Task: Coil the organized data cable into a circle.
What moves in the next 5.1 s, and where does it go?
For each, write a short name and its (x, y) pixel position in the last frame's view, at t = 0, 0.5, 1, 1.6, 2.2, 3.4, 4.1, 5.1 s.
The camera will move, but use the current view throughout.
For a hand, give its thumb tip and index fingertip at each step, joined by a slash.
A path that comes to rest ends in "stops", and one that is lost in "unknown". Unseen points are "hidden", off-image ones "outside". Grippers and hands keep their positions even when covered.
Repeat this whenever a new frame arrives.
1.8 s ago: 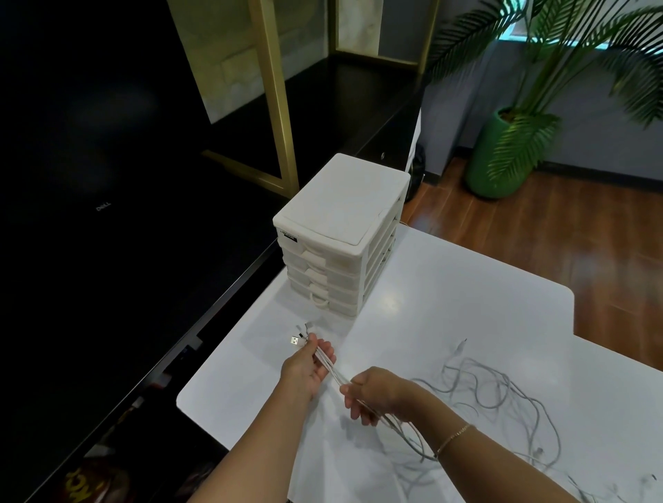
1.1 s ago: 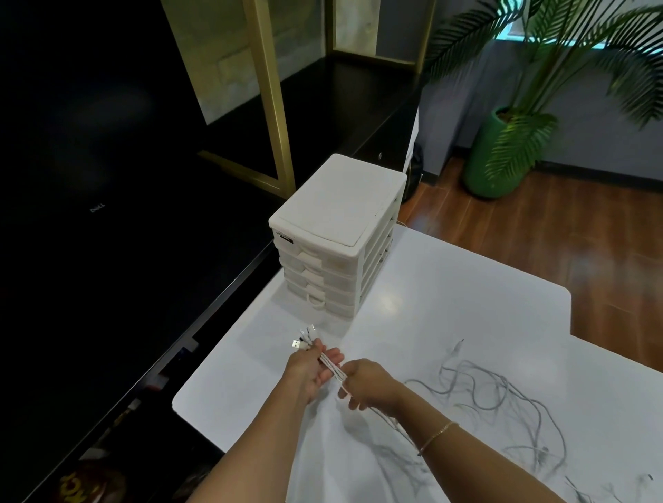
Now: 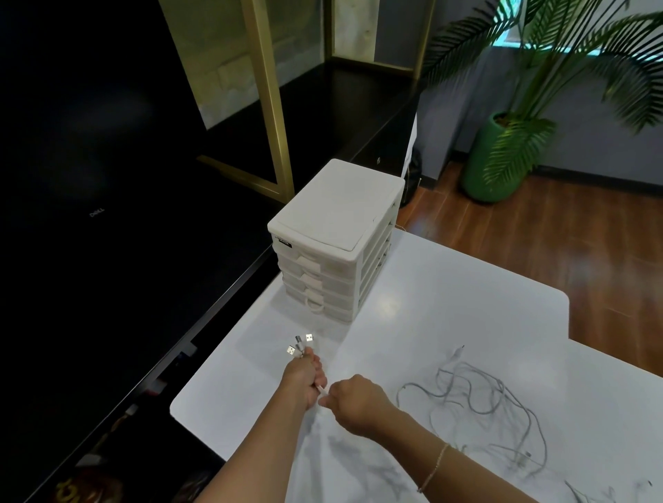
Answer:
bundle of white data cables: (320, 390) (327, 394) (324, 378) (328, 378) (336, 390) (324, 389) (324, 397) (340, 387)
left hand: (312, 351)/(319, 358) (306, 345)/(315, 355) (300, 341)/(310, 351) (321, 368)/(330, 369) (318, 365)/(325, 366) (294, 350)/(301, 347) (292, 343)/(291, 350) (333, 385)/(349, 385)
right hand: (324, 393)/(343, 411) (338, 396)/(334, 405) (339, 379)/(339, 393) (340, 375)/(334, 392) (350, 408)/(339, 413) (344, 395)/(345, 413) (340, 401)/(344, 418) (345, 394)/(353, 412)

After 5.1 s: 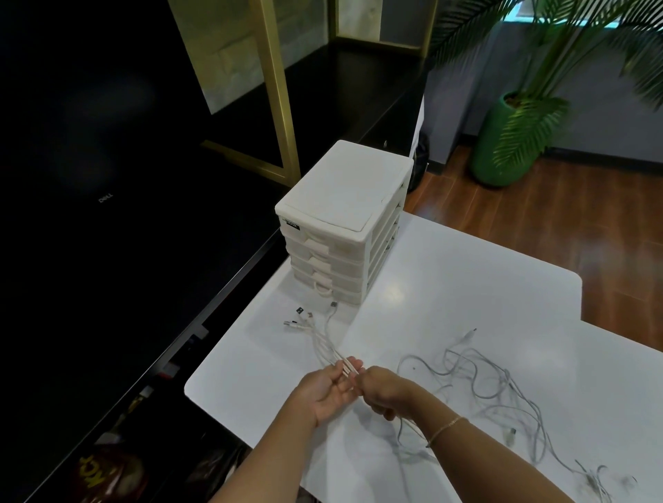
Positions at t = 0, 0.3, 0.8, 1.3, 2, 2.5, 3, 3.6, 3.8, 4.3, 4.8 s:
bundle of white data cables: (349, 367) (349, 372) (355, 384) (354, 382) (372, 390) (361, 386) (354, 384) (366, 387) (368, 387) (352, 374) (343, 374)
left hand: (342, 365)/(358, 366) (344, 365)/(354, 365) (337, 362)/(346, 363) (342, 364)/(351, 366) (341, 365)/(350, 366) (338, 364)/(345, 363) (341, 366)/(348, 364) (345, 364)/(351, 364) (321, 352)/(327, 351) (328, 357)/(335, 355) (332, 358)/(340, 355)
right hand: (354, 374)/(362, 391) (350, 373)/(360, 391) (373, 401)/(362, 407) (363, 383)/(365, 385) (426, 418)/(394, 414) (362, 393)/(375, 376) (369, 397)/(367, 396) (388, 402)/(390, 399) (420, 413)/(423, 406) (346, 385)/(358, 358) (352, 374)/(354, 390)

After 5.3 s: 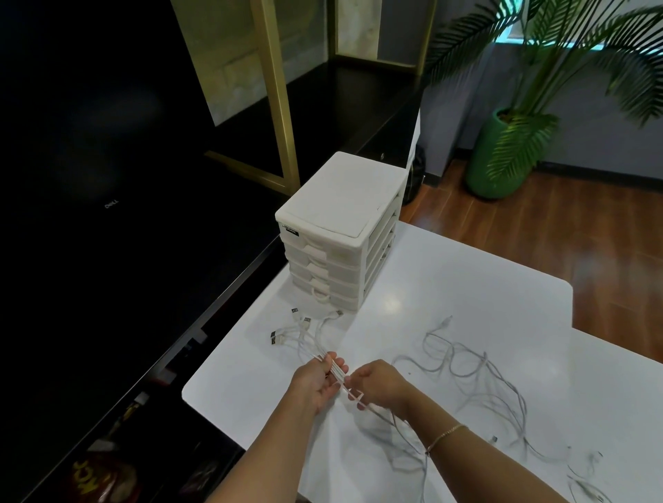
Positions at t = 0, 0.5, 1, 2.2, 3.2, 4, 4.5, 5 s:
bundle of white data cables: (343, 381) (344, 379) (347, 384) (346, 377) (383, 356) stops
left hand: (329, 361)/(338, 358) (333, 363)/(343, 361) (332, 364)/(339, 362) (315, 354)/(323, 374) (379, 345)/(377, 358) (382, 346)/(375, 355) (379, 346)/(374, 359) (382, 343)/(379, 356)
right hand: (348, 378)/(346, 390) (355, 384)/(357, 391) (365, 398)/(359, 403) (354, 377)/(356, 387) (380, 349)/(383, 374) (394, 348)/(395, 367) (388, 351)/(391, 361) (396, 355)/(388, 368)

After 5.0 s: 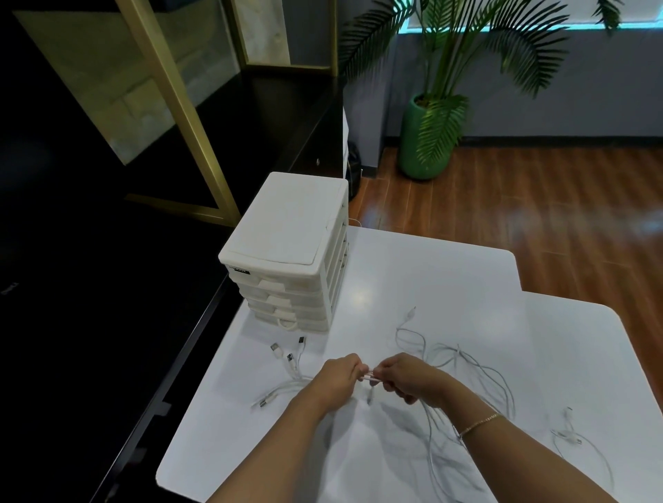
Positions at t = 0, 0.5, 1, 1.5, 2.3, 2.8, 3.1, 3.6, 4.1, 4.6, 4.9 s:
bundle of white data cables: (370, 376) (372, 367) (373, 366) (373, 367) (380, 368) (369, 359) (373, 364) (376, 370) (387, 366) (364, 361) (364, 358)
left hand: (361, 360)/(361, 374) (367, 358)/(361, 369) (362, 358)/(364, 369) (365, 358)/(366, 370) (351, 352)/(352, 366) (359, 351)/(361, 363) (362, 353)/(363, 367) (365, 360)/(365, 372) (355, 355)/(355, 369) stops
right hand: (377, 370)/(373, 387) (376, 361)/(376, 385) (383, 370)/(379, 382) (381, 363)/(382, 375) (425, 376)/(432, 378) (378, 357)/(385, 375) (384, 362)/(382, 365) (390, 368)/(391, 367) (455, 395)/(459, 387) (372, 360)/(378, 377) (370, 352)/(373, 369)

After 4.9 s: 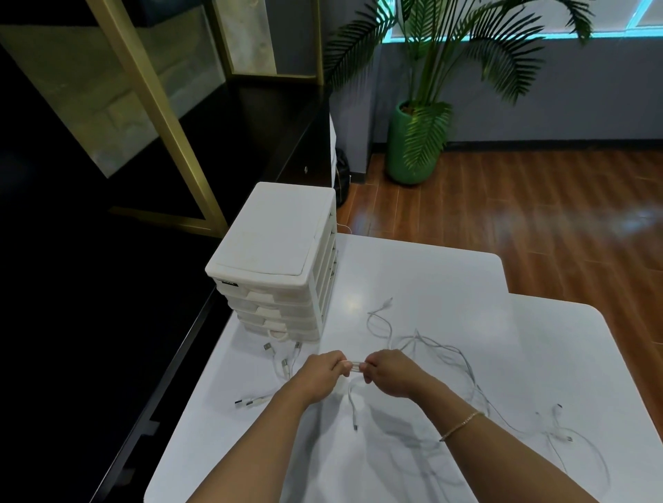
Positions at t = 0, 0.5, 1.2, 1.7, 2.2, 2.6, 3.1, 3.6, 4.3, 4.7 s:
bundle of white data cables: (355, 366) (357, 360) (362, 355) (364, 352) (381, 350) (379, 347) (373, 344) (378, 338) (379, 319) (386, 315)
left hand: (346, 359)/(346, 374) (349, 356)/(339, 374) (347, 349)/(335, 369) (349, 359)/(341, 365) (375, 345)/(379, 359) (373, 341)/(372, 352) (361, 337)/(362, 353) (366, 333)/(365, 345) (355, 297)/(354, 316) (354, 288)/(354, 306)
right hand: (362, 359)/(365, 376) (365, 349)/(376, 375) (373, 352)/(380, 375) (382, 350)/(383, 369) (378, 345)/(381, 364) (386, 344)/(382, 362) (379, 351)/(369, 363) (394, 338)/(393, 359) (391, 335)/(383, 361) (395, 339)/(405, 380)

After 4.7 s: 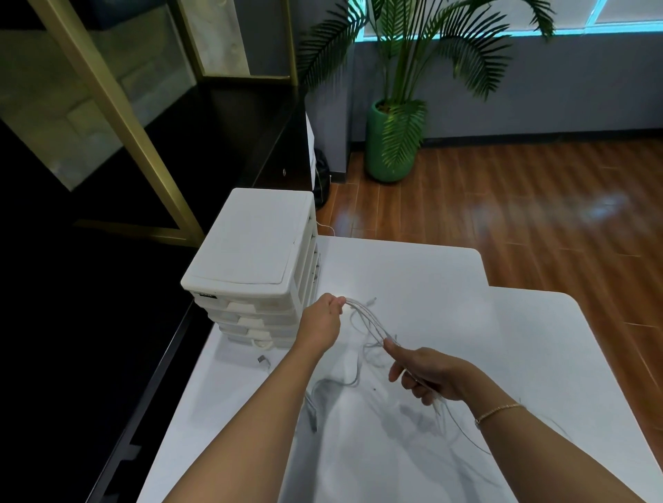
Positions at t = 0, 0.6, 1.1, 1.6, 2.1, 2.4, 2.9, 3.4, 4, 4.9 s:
bundle of white data cables: (370, 317) (388, 326) (390, 331) (364, 322) (352, 318) (351, 320) (356, 319) (363, 324) (360, 318) (363, 333)
left hand: (336, 293)/(338, 310) (335, 295)/(336, 312) (338, 302)/(336, 321) (346, 310)/(344, 329) (336, 305)/(339, 322) (332, 304)/(337, 323) (347, 307)/(345, 321) (360, 310)/(355, 324) (350, 298)/(356, 309) (360, 312)/(368, 329)
right hand: (380, 342)/(392, 382) (414, 382)/(450, 391) (420, 396)/(449, 365) (366, 326)/(359, 328) (359, 317)/(351, 339) (360, 319)/(356, 340) (364, 317)/(365, 335) (364, 319)/(359, 337) (371, 318)/(370, 340) (359, 333)/(358, 355)

